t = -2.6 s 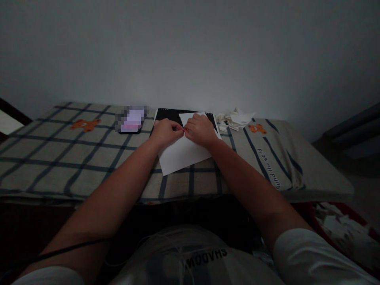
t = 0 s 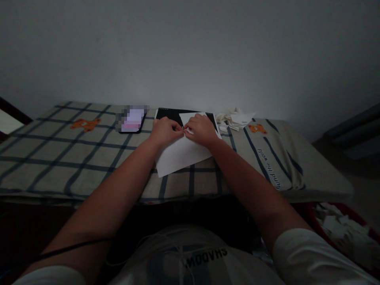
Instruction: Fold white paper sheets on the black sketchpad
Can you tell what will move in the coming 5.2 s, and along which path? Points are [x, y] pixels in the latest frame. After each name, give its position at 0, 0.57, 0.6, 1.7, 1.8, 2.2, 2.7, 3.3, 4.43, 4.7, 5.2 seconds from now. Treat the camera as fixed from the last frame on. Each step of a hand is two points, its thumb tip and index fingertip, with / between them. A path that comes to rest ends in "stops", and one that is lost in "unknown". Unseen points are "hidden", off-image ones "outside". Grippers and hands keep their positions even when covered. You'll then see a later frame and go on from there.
white paper sheet: [177, 154] [177, 154] [177, 154] [177, 154] [177, 154] [177, 154] [176, 155] [176, 154] [189, 155] [192, 154] [194, 140]
white paper sheet: [198, 135] [198, 135] [198, 135] [198, 135] [198, 135] [199, 135] [198, 135] [197, 136] [194, 124] [184, 116] [184, 116]
left hand: [183, 132]/[181, 134] [183, 132]/[181, 135] [182, 132]/[181, 135] [182, 131]/[181, 133] [182, 132]/[181, 133] [182, 131]/[182, 133] [184, 132]/[182, 133] [182, 130]/[183, 131] [183, 131]/[183, 134] [183, 133]/[183, 135] [179, 124]/[179, 127]
right hand: [185, 130]/[185, 130] [186, 130]/[186, 130] [186, 130]/[186, 130] [185, 129]/[186, 130] [185, 129]/[186, 130] [185, 130]/[186, 131] [186, 130]/[185, 132] [190, 129]/[188, 130] [189, 128]/[184, 122] [188, 129]/[182, 121] [184, 124]/[184, 126]

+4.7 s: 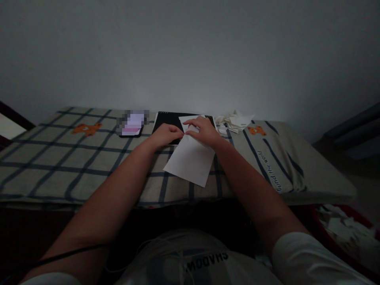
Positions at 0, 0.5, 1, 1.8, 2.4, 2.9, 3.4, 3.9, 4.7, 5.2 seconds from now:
white paper sheet: [192, 157] [194, 143] [191, 141] [194, 141] [195, 142] [199, 142] stops
left hand: [183, 136]/[183, 138] [179, 127]/[179, 131] [183, 125]/[184, 129] [187, 126]/[186, 129] [186, 128]/[184, 129] [184, 129]/[182, 132] stops
right hand: [187, 132]/[182, 125] [184, 128]/[184, 129] [183, 125]/[188, 129] [184, 125]/[185, 128] [185, 129]/[186, 134] [185, 131]/[186, 135] [186, 132]/[186, 135] [186, 132]/[186, 135] [185, 134]/[186, 135] [192, 128]/[191, 131]

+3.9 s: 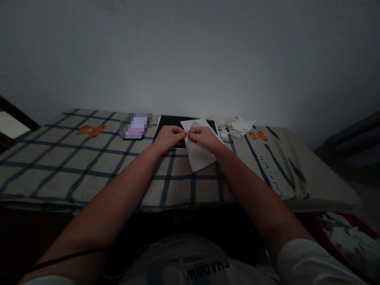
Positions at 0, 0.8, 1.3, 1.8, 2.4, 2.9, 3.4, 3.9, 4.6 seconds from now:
white paper sheet: [201, 146] [203, 147] [201, 145] [199, 141] [194, 134] [195, 134] [194, 134] [192, 134] [179, 128]
left hand: [187, 134]/[186, 137] [186, 135]/[186, 139] [186, 133]/[185, 136] [183, 132]/[183, 133] [179, 126]/[178, 128] [178, 123]/[177, 126] [175, 122]/[176, 125] [177, 126]/[176, 128] [166, 125]/[164, 117]
right hand: [188, 136]/[189, 139] [188, 137]/[188, 139] [194, 132]/[193, 135] [221, 126]/[218, 125] [211, 111]/[210, 127] [204, 121]/[207, 128] [203, 121]/[205, 127] [201, 122]/[201, 127] [200, 128]/[200, 130]

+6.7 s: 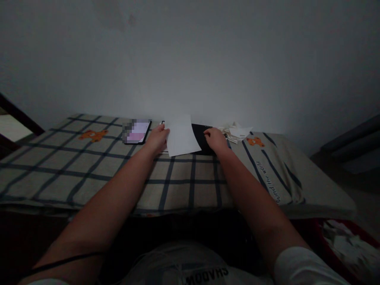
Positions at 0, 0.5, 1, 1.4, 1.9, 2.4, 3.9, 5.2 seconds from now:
white paper sheet: [182, 136] [187, 137] [185, 132] [186, 131] [187, 129] [188, 133] [185, 150] [181, 145]
left hand: [172, 132]/[174, 126] [177, 133]/[179, 128] [175, 131]/[177, 125] [175, 130]/[176, 126] [174, 130]/[173, 128] [175, 131]/[174, 128] [187, 144]/[191, 140] [180, 133]/[179, 132]
right hand: [206, 135]/[203, 134] [215, 134]/[212, 133] [215, 132]/[214, 131] [200, 129]/[199, 130] [201, 128]/[202, 129] [203, 125]/[203, 128] [195, 130]/[195, 131] [191, 139]/[190, 139]

